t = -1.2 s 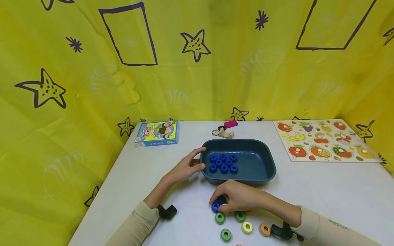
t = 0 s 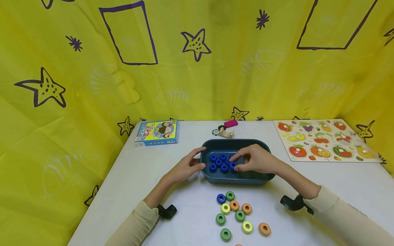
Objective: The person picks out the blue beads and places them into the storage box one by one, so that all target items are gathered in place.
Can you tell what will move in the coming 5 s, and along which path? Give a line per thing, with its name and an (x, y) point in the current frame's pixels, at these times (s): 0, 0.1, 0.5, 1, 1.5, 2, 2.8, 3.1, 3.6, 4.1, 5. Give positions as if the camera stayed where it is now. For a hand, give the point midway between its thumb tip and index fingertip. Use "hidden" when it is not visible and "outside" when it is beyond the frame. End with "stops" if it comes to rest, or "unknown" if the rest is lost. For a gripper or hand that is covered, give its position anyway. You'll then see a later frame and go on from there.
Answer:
blue ring bead: (233, 165) (236, 162) (240, 161) (240, 164) (240, 165) (240, 165) (240, 165) (240, 165) (240, 165) hidden hidden
blue ring bead: (221, 199) (221, 199) (221, 199) (221, 199) (221, 199) (221, 199) (222, 199) (221, 199) (221, 194) (233, 164) (242, 174)
right hand: (236, 167) (238, 164) (242, 162) (243, 164) (242, 161) (229, 198) (224, 198) (223, 201) (224, 196) (236, 165) (245, 175)

